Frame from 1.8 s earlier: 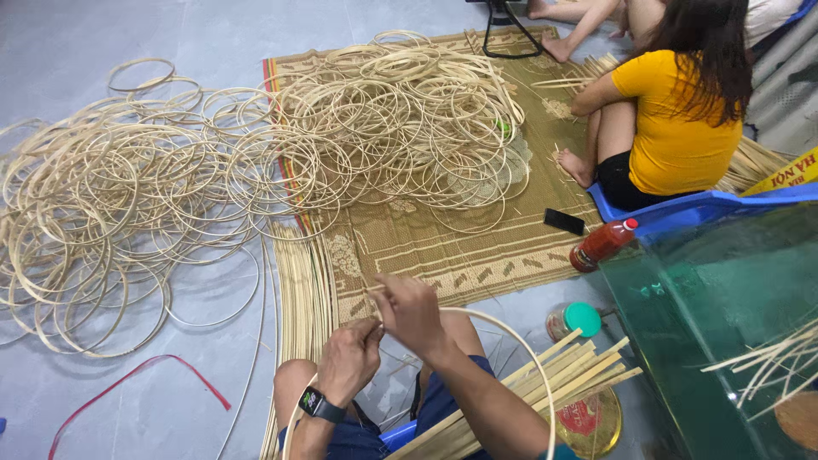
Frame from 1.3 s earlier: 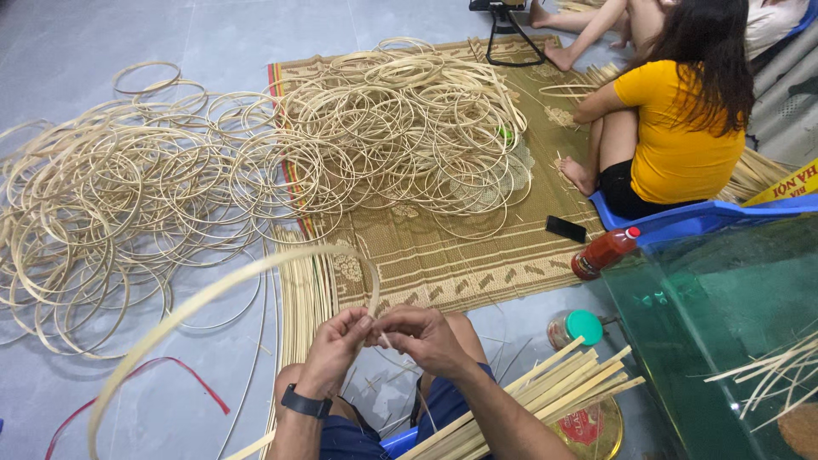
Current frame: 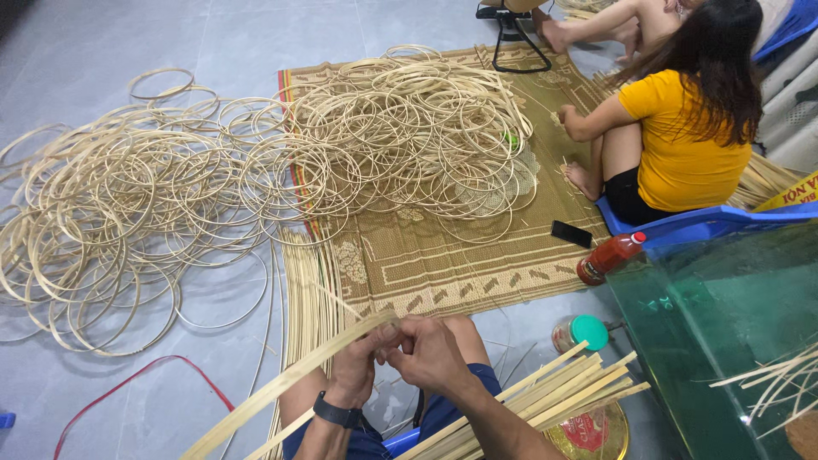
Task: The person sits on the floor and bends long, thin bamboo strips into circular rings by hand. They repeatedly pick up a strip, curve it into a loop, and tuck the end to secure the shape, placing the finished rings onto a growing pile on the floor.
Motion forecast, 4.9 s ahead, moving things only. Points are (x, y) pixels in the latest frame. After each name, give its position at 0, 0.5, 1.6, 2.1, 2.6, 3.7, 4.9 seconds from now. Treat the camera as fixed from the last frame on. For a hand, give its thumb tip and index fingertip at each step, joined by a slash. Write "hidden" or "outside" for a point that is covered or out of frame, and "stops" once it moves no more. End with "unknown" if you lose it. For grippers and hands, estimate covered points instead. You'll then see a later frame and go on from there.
bamboo strip hoop: (281, 396) (281, 332) (235, 305) (233, 289) (244, 276) (242, 402) (250, 351)
thin bamboo binding strip: (343, 302) (417, 280) hidden hidden hidden hidden hidden
left hand: (388, 329)/(390, 332) (399, 339)/(399, 355) (353, 282)/(376, 283) (368, 281)/(392, 299) (374, 282)/(389, 304) (384, 293)/(384, 306) (402, 306)/(395, 316)
right hand: (383, 354)/(382, 350) (395, 326)/(394, 336) (378, 314)/(377, 297) (384, 302)/(386, 296) (379, 321)/(378, 307) (389, 321)/(392, 314) (403, 328)/(396, 310)

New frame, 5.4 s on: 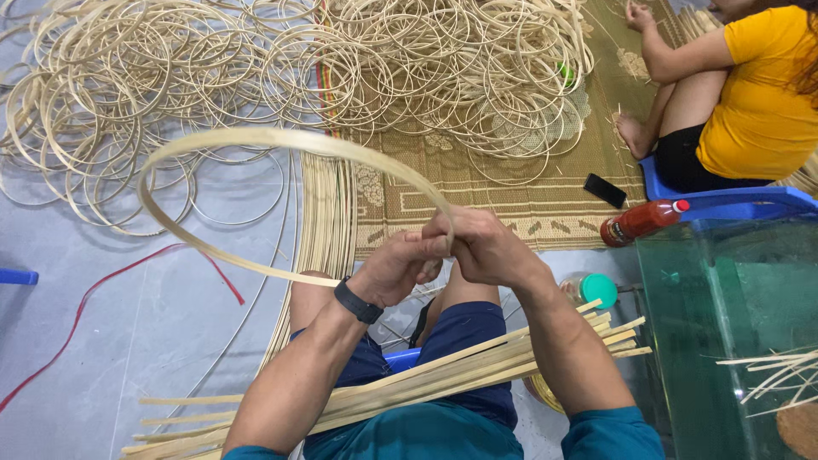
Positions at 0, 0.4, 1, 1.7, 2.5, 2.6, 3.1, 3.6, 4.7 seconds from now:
bamboo strip hoop: (297, 210) (357, 155) (460, 242) (455, 262) (465, 327) (466, 325) (475, 284) (448, 254) (419, 246)
left hand: (439, 243)/(441, 251) (419, 216)/(438, 239) (416, 233)/(417, 221) (411, 224)/(411, 232) (390, 195)/(393, 261) (389, 194)/(394, 258) (387, 205)/(395, 237) (351, 194)/(358, 225) (315, 200)/(321, 223)
right hand: (445, 238)/(429, 236) (435, 244)/(435, 238) (425, 237)/(429, 246) (425, 240)/(430, 198) (399, 252)/(434, 241) (399, 250)/(434, 240) (442, 191)/(486, 199) (504, 164)/(515, 195) (518, 174)/(514, 205)

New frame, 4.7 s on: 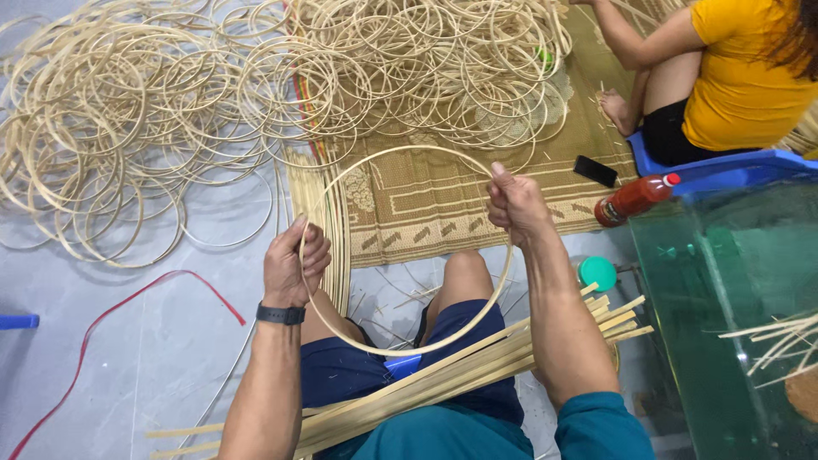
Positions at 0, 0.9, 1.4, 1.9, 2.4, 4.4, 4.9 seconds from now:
bamboo strip hoop: hidden (435, 348) (405, 306) (456, 318) (373, 326) hidden hidden
left hand: (297, 218)/(305, 240) (391, 372)/(392, 375) (361, 329)/(356, 320) (200, 364)/(191, 375) (100, 337)/(121, 345) unknown
right hand: (497, 167)/(498, 198) (487, 224)/(478, 233) (643, 216)/(629, 208) (736, 242)/(772, 236) (618, 182)/(627, 171) (739, 334)/(734, 335) (800, 357)/(797, 356)

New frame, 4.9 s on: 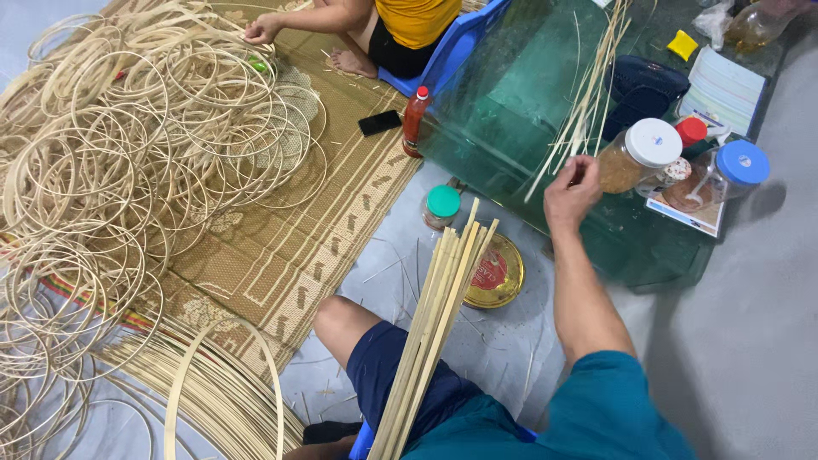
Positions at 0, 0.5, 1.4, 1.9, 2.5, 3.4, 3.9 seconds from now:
bamboo strip hoop: hidden hidden (194, 320) (208, 338) (248, 328) (204, 342) (236, 357)
thin bamboo binding strip: (582, 121) (500, 131) (214, 379) (200, 399) (237, 376) outside (146, 376)
right hand: (557, 167)/(555, 167) (427, 192)/(425, 193) (228, 380)/(221, 375) (215, 395)/(217, 393) (221, 371)/(224, 368) (243, 421)/(241, 420) (141, 413)/(146, 424)

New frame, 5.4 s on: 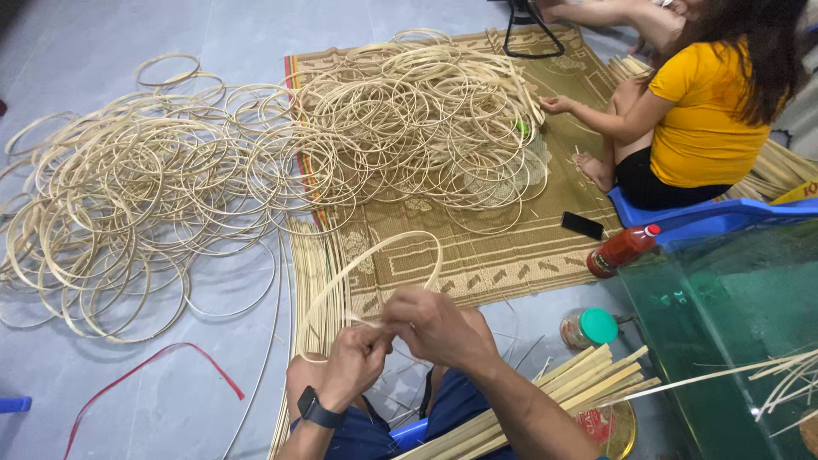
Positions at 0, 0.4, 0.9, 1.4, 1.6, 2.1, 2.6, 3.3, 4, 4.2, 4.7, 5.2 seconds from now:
bamboo strip hoop: (371, 296) (422, 278) (363, 287) (419, 262) (433, 264) (436, 277) (448, 413) (341, 372) (413, 377) (398, 377) (325, 359) (321, 379)
thin bamboo binding strip: (367, 321) (414, 310) (352, 293) (382, 283) (415, 275) (401, 301) (431, 257) (389, 309) (380, 313) (375, 306) (360, 302) (360, 291)
left hand: (386, 334)/(394, 331) (395, 342)/(406, 342) (376, 332)/(385, 331) (380, 297)/(375, 280) (389, 293)/(380, 273) (391, 318)/(385, 312) (400, 323)/(401, 322) (376, 310)/(380, 301) (378, 311)/(384, 303) (377, 309)/(385, 302) (381, 313)/(388, 314) (390, 310)/(398, 303)
right hand: (382, 330)/(381, 319) (412, 295)/(408, 301) (388, 334)/(387, 316) (411, 279)/(400, 281) (397, 280)/(367, 281) (395, 297)/(393, 297) (403, 266)/(407, 265) (397, 310)/(396, 308) (379, 321)/(371, 309) (373, 313)/(371, 307) (386, 315)/(390, 313) (395, 316)/(400, 316)

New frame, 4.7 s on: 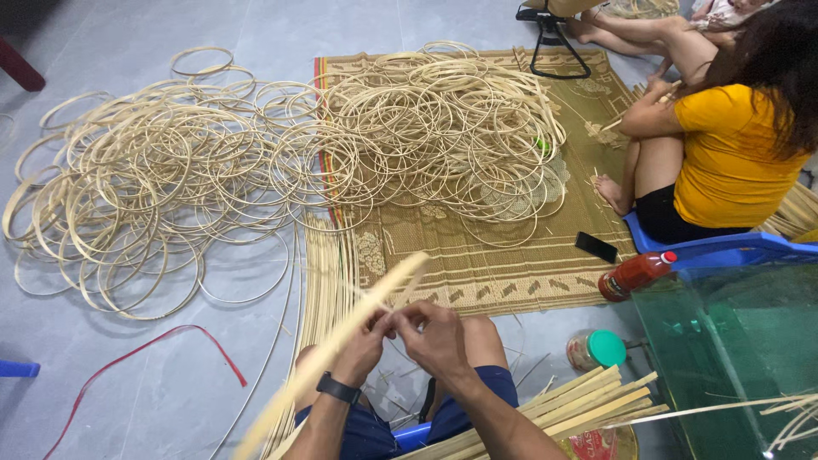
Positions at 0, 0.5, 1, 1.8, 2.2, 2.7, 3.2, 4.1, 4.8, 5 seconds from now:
bamboo strip hoop: (332, 355) (329, 374) (270, 322) (371, 283) (463, 277) (546, 386) (514, 345) (457, 382) (455, 344) (450, 325)
thin bamboo binding strip: (373, 302) (375, 291) (410, 327) (460, 288) (436, 272) (459, 231) (427, 213) (396, 304) (446, 252) (442, 254)
left hand: (391, 315)/(397, 317) (401, 312)/(409, 307) (397, 312)/(400, 330) (442, 349)/(438, 369) (406, 312)/(401, 319) (438, 335)/(440, 340) (424, 295)/(421, 305) (378, 260)/(406, 311) (378, 261)/(381, 291) (373, 269)/(383, 287)
right hand: (398, 317)/(402, 316) (407, 319)/(412, 319) (412, 324)/(411, 322) (464, 269)/(458, 280) (443, 257)/(439, 267) (449, 247)/(442, 253) (430, 242)/(422, 247) (403, 296)/(417, 290) (417, 257)/(459, 261) (438, 238)/(468, 252)

